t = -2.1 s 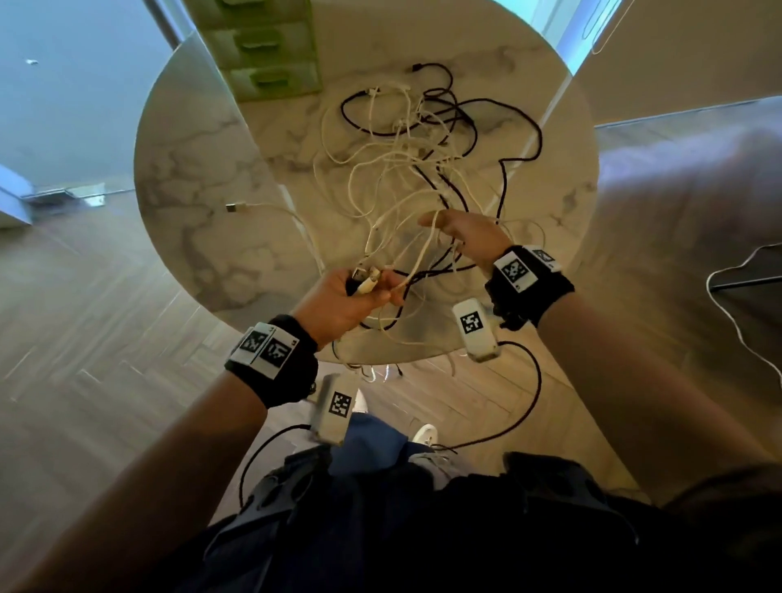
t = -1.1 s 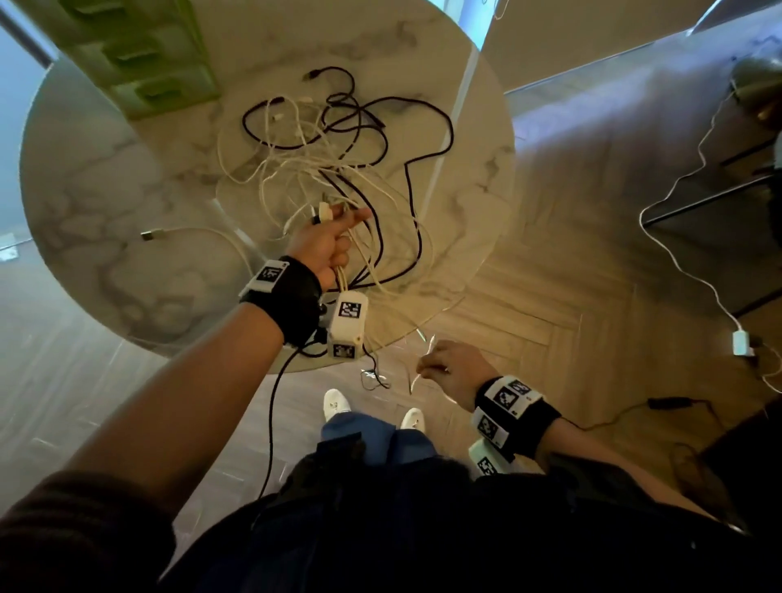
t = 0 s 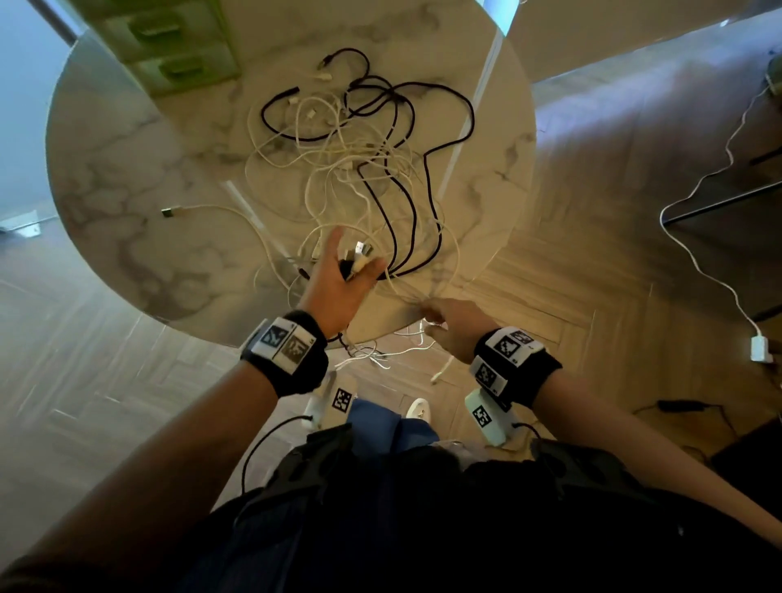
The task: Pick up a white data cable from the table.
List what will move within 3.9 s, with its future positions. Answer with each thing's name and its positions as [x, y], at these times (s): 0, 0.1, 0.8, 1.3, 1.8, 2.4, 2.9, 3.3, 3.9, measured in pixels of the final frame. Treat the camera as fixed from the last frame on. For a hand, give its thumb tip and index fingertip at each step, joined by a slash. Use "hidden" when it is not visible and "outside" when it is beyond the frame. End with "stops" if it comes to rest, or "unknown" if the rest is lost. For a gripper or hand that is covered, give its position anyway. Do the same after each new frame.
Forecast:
bundle of data cables: [354, 259] [351, 273] [357, 323] [364, 290] [400, 332] [370, 373] [309, 344] [275, 305] [269, 293]
white data cable: hidden hidden hidden hidden hidden [397, 289] [408, 298] [323, 238] [307, 235]
tangle of black and white cables: [367, 159] [367, 159] [367, 159] [367, 159] [367, 159] [367, 159] [367, 159] [362, 94] [373, 112]
left hand: [381, 257]/[357, 233] [379, 271]/[369, 255] [392, 322]/[400, 314] [428, 309]/[385, 337] [462, 338]/[426, 372] [420, 368]/[381, 389] [351, 334]/[319, 361] [316, 299]/[280, 320] [305, 289]/[276, 307]
right hand: [426, 328]/[417, 310] [424, 323]/[419, 303] [363, 320]/[343, 277] [377, 402]/[375, 413] [388, 398]/[390, 416] [414, 325]/[416, 296] [394, 272]/[404, 275] [370, 173]/[364, 184] [359, 278]/[368, 280]

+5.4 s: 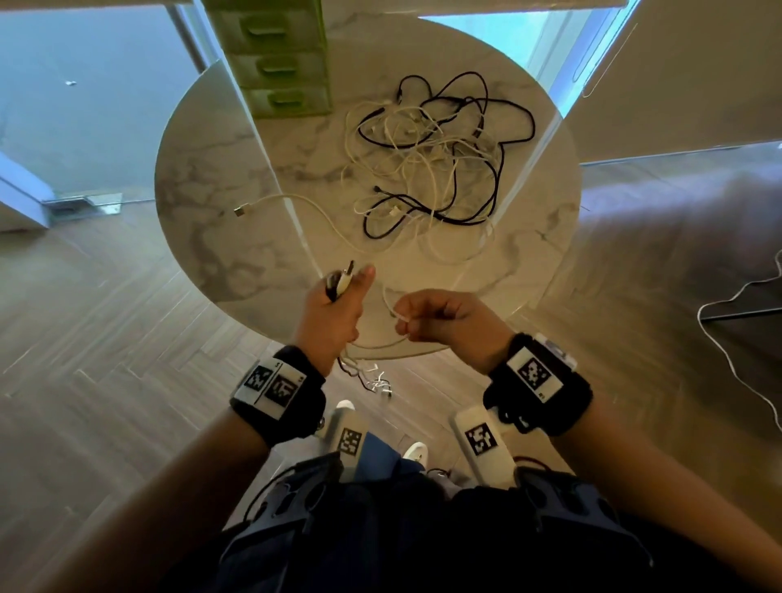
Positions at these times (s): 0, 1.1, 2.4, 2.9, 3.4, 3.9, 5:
bundle of data cables: [340, 284] [386, 244] [366, 222] [392, 249] [358, 226] [383, 269] [365, 335]
white data cable: [393, 308] [427, 306] [402, 290] [415, 285] [393, 276] [415, 287] [383, 319]
left hand: [370, 266]/[365, 294] [412, 243]/[418, 248] [395, 222]/[398, 226] [420, 255]/[423, 254] [388, 231]/[387, 229] [408, 274]/[414, 269] [397, 352]/[399, 326]
right hand: [412, 327]/[398, 311] [450, 338]/[435, 331] [423, 369]/[417, 373] [415, 283]/[422, 298] [412, 376]/[417, 386] [401, 299]/[405, 291] [392, 330]/[382, 310]

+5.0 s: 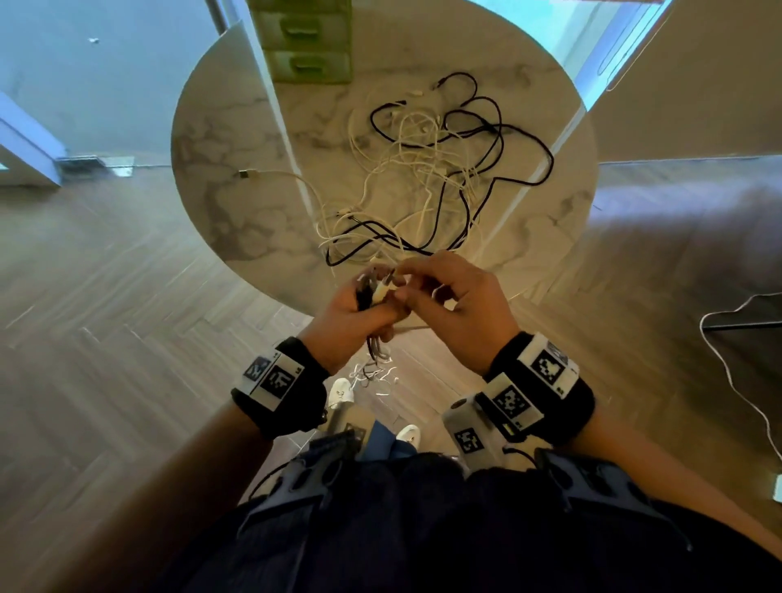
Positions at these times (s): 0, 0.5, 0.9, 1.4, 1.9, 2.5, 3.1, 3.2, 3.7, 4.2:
bundle of data cables: [374, 292] [383, 310] [395, 319] [399, 306] [424, 286] [407, 290] [350, 279] [330, 266] [288, 218] [284, 197]
white data cable: [393, 276] [398, 296] [411, 298] hidden hidden hidden hidden hidden hidden hidden
white data cable: [308, 187] [308, 187] [308, 187] [308, 187] [308, 187] [308, 187] [308, 187] [308, 187] [308, 187] [327, 184]
left hand: [404, 311]/[408, 287] [387, 345]/[405, 289] [397, 344]/[407, 333] [443, 320]/[421, 323] [480, 310]/[451, 325] [462, 307]/[431, 322] [387, 287]/[363, 294] [372, 270]/[344, 278] [319, 219]/[294, 227] [311, 193]/[296, 202]
right hand: [401, 287]/[393, 267] [390, 321]/[389, 324] [413, 306]/[410, 268] [392, 361]/[384, 292] [408, 407]/[405, 408] [393, 399]/[393, 409] [363, 238]/[357, 233] [335, 228]/[327, 213] [404, 255]/[390, 255] [323, 215]/[329, 208]

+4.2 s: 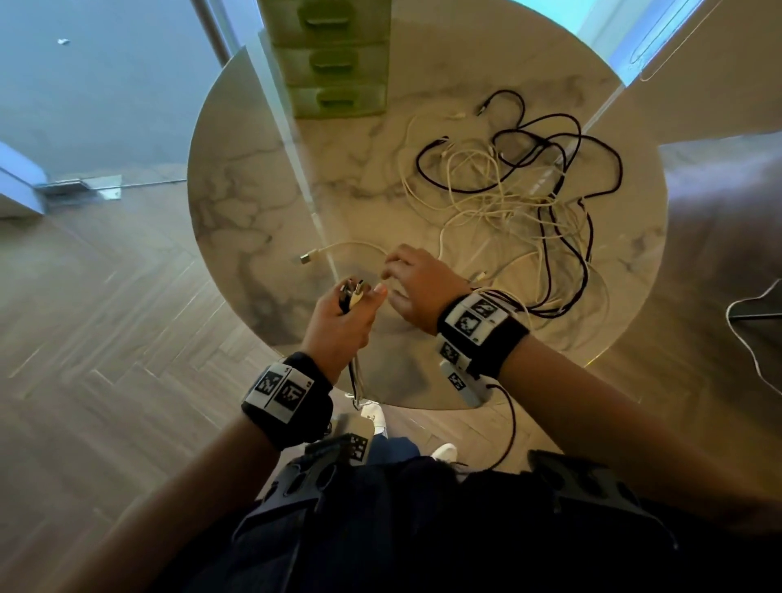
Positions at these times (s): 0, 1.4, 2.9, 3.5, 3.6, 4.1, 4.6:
bundle of data cables: [352, 296] [478, 355] [537, 386] [497, 350] [499, 364] [489, 380] [466, 323]
white data cable: [381, 252] [525, 400] [548, 374] [542, 417] [539, 411] [537, 401] [540, 419]
left hand: [380, 286]/[368, 303] [526, 343]/[489, 352] [570, 385]/[561, 398] [529, 358]/[528, 351] [534, 375]/[531, 363] [519, 385]/[515, 381] [507, 321]/[513, 324]
right hand: [385, 294]/[387, 281] [517, 403]/[504, 409] [538, 368]/[538, 363] [584, 450]/[555, 434] [569, 406]/[551, 393] [527, 389]/[512, 380] [557, 454]/[540, 444]

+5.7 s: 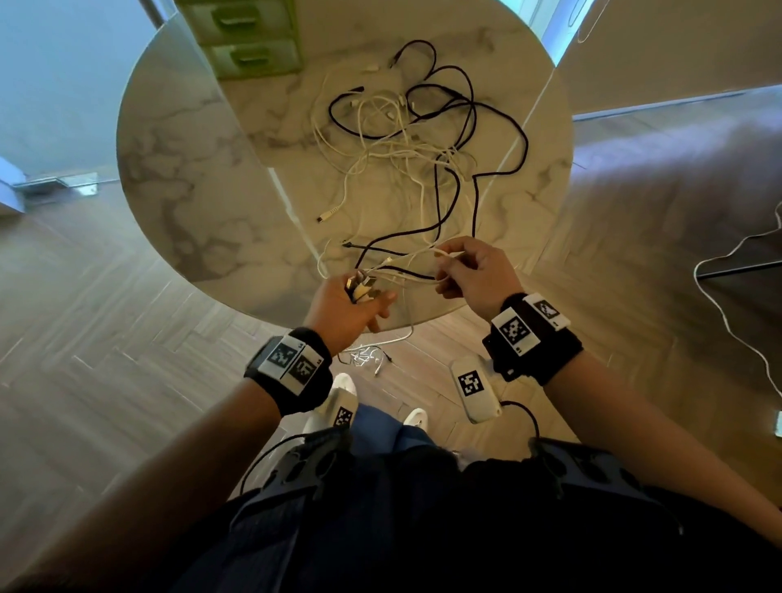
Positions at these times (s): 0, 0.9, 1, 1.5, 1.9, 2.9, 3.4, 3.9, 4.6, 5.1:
bundle of data cables: [362, 289] [364, 274] [366, 275] [309, 294] [378, 294] [354, 307] [323, 296] [316, 286] [333, 254] [363, 248]
white data cable: [434, 251] [456, 253] [425, 259] [449, 227] [445, 227] [447, 217] [438, 233] [426, 228] [409, 268] [409, 281]
left hand: [394, 292]/[382, 298] [400, 284]/[387, 280] [404, 286]/[389, 283] [346, 291]/[330, 303] [415, 301]/[412, 303] [383, 315]/[374, 319] [353, 298]/[332, 304] [352, 293]/[325, 294] [367, 259]/[349, 264] [392, 257]/[374, 260]
right hand: [441, 258]/[434, 253] [460, 280]/[487, 217] [433, 280]/[438, 221] [479, 225]/[467, 214] [473, 228]/[457, 222] [472, 217]/[465, 207] [469, 225]/[461, 218] [453, 217]/[445, 215] [397, 302]/[411, 286] [403, 293]/[389, 257]

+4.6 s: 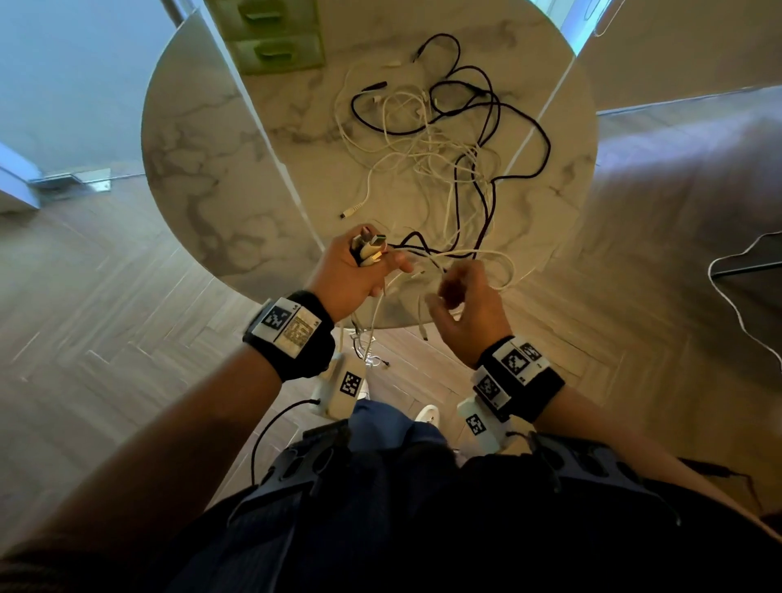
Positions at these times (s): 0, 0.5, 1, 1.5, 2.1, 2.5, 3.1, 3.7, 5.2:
bundle of data cables: [368, 248] [397, 243] [389, 225] [413, 253] [440, 244] [480, 272] [444, 332] [433, 288] [355, 307]
white data cable: [440, 263] [435, 276] [440, 338] [445, 353] hidden hidden hidden hidden hidden
left hand: [401, 254]/[384, 258] [426, 252]/[410, 254] [414, 225]/[403, 230] [451, 248]/[427, 244] [511, 257]/[472, 268] [539, 276]/[497, 280] [504, 342]/[505, 320] [494, 312]/[478, 293] [437, 336]/[375, 370]
right hand: [428, 297]/[442, 281] [429, 288]/[414, 253] [434, 361]/[425, 351] [463, 379]/[433, 362] [430, 377]/[426, 385] [470, 391]/[454, 361] [459, 334]/[440, 300] [440, 332]/[424, 341] [486, 407]/[469, 398]

